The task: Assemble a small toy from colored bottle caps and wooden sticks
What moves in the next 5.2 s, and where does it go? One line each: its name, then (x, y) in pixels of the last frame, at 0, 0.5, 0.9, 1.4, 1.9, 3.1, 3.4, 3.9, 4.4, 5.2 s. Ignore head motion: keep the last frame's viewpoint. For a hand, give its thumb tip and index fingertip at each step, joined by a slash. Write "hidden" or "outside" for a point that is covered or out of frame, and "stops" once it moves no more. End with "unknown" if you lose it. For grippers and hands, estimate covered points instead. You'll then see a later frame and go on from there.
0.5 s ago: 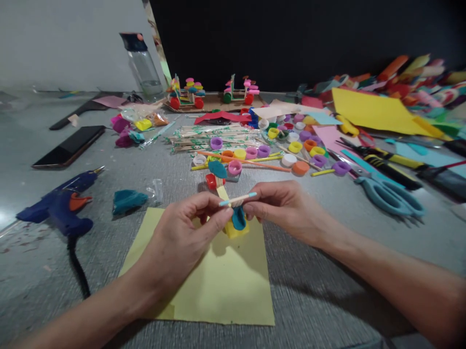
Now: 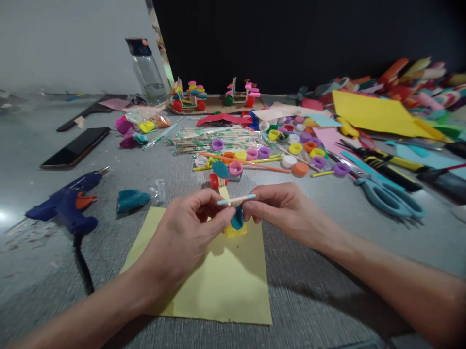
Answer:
left hand: (238, 210)/(232, 216) (229, 208)/(229, 219) (226, 209)/(241, 211) (228, 212)/(236, 222) (229, 214)/(233, 219) (229, 207)/(237, 212) (234, 211)/(239, 212) (237, 214)/(237, 212) (230, 213)/(237, 208) (233, 218)/(230, 225)
right hand: (241, 204)/(244, 220) (242, 203)/(243, 220) (243, 206)/(238, 194) (238, 210)/(235, 203) (238, 208)/(232, 206) (248, 207)/(245, 215) (243, 208)/(245, 216) (241, 208)/(244, 216) (246, 211)/(238, 214) (241, 215)/(236, 222)

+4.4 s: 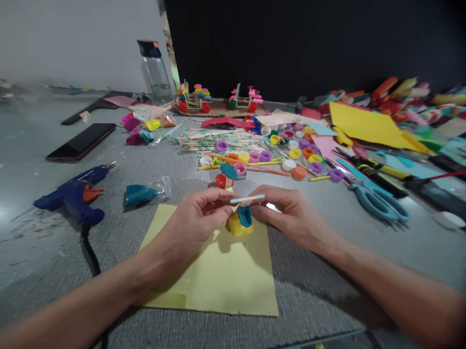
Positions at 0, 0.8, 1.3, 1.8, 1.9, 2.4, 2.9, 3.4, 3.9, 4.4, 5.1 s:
left hand: (237, 208)/(243, 204) (241, 212)/(236, 219) (222, 210)/(224, 216) (236, 223)/(228, 226) (234, 223)/(227, 228) (236, 218)/(227, 233) (236, 215)/(224, 235) (230, 219)/(240, 226) (233, 217)/(240, 230) stops
right hand: (251, 207)/(243, 210) (247, 211)/(242, 217) (246, 215)/(244, 223) (248, 220)/(251, 227) (246, 223)/(248, 228) (257, 219)/(262, 226) (255, 230)/(252, 233) (251, 231)/(254, 235) (248, 231)/(250, 231) (249, 230)/(248, 228) (248, 229)/(246, 227)

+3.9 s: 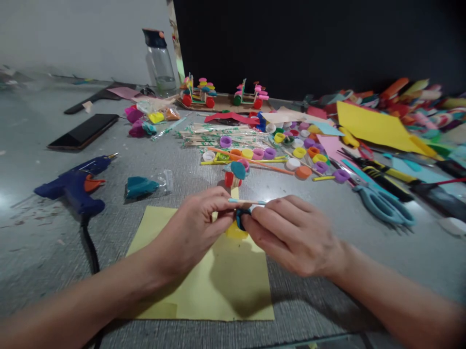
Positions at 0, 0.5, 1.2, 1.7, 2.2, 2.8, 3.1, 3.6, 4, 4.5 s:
left hand: (234, 213)/(241, 226) (237, 213)/(242, 228) (234, 213)/(242, 229) (234, 214)/(246, 224) (235, 213)/(252, 219) (236, 214)/(252, 219) (235, 213)/(246, 222) (233, 212)/(246, 221) (234, 213)/(249, 216) (234, 213)/(250, 216)
right hand: (250, 227)/(251, 228) (251, 226)/(250, 225) (249, 226)/(247, 224) (274, 219)/(264, 216) (251, 207)/(247, 209) (252, 207)/(245, 211) (252, 207)/(247, 211) (256, 203)/(248, 209) (253, 216)/(253, 213) (255, 221)/(252, 233)

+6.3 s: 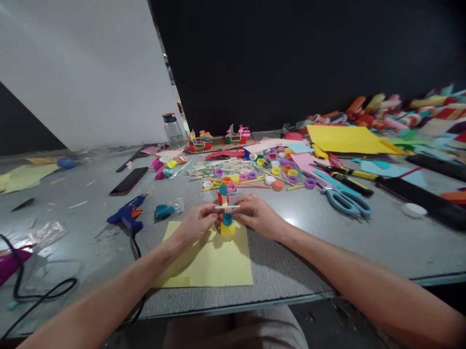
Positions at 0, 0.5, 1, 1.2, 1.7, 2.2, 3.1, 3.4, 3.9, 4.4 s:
toy bike of bottle caps and wooden sticks: (226, 210) (224, 212) (224, 210) (224, 213) (219, 213) (219, 214) (219, 215) (218, 214) (218, 214) (222, 212)
left hand: (219, 217)/(229, 216) (233, 241)/(222, 214) (214, 228)/(214, 209) (212, 228)/(213, 209) (219, 220)/(218, 215) (218, 220)/(217, 218) (219, 222)/(218, 216) (209, 213)/(214, 206) (212, 212)/(216, 214) (214, 212)/(218, 212)
right hand: (234, 216)/(229, 217) (239, 206)/(237, 202) (246, 194)/(243, 191) (248, 191)/(248, 192) (224, 217)/(220, 207) (209, 206)/(219, 209) (204, 206)/(223, 209) (210, 205)/(226, 209) (207, 196)/(217, 202) (230, 226)/(228, 231)

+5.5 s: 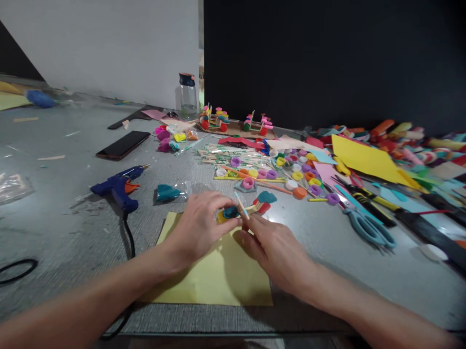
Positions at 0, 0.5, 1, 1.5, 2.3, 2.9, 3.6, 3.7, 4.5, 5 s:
left hand: (240, 220)/(238, 210) (239, 215)/(240, 210) (234, 208)/(239, 212) (235, 206)/(239, 209) (233, 207)/(237, 205) (237, 211)/(239, 212) (238, 214)/(239, 209) (236, 226)/(239, 207) (232, 221)/(238, 210) (233, 220)/(238, 212)
right hand: (242, 230)/(237, 228) (241, 232)/(238, 228) (241, 230)/(241, 230) (241, 225)/(241, 227) (246, 221)/(248, 234) (243, 216)/(250, 232) (245, 219)/(250, 233) (242, 223)/(245, 230) (239, 220)/(238, 224) (240, 220)/(245, 229)

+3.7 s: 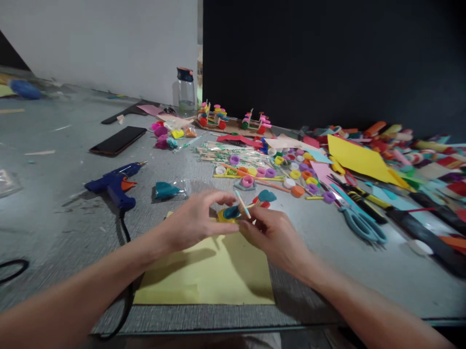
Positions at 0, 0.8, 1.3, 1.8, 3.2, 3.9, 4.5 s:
left hand: (237, 224)/(239, 205) (233, 219)/(238, 208) (234, 217)/(239, 209) (237, 219)/(242, 210) (243, 214)/(246, 215) stops
right hand: (243, 221)/(246, 228) (239, 217)/(239, 221) (240, 218)/(246, 226) (243, 219)/(246, 227) (246, 220)/(239, 224) (251, 220)/(245, 227) (253, 219)/(250, 232)

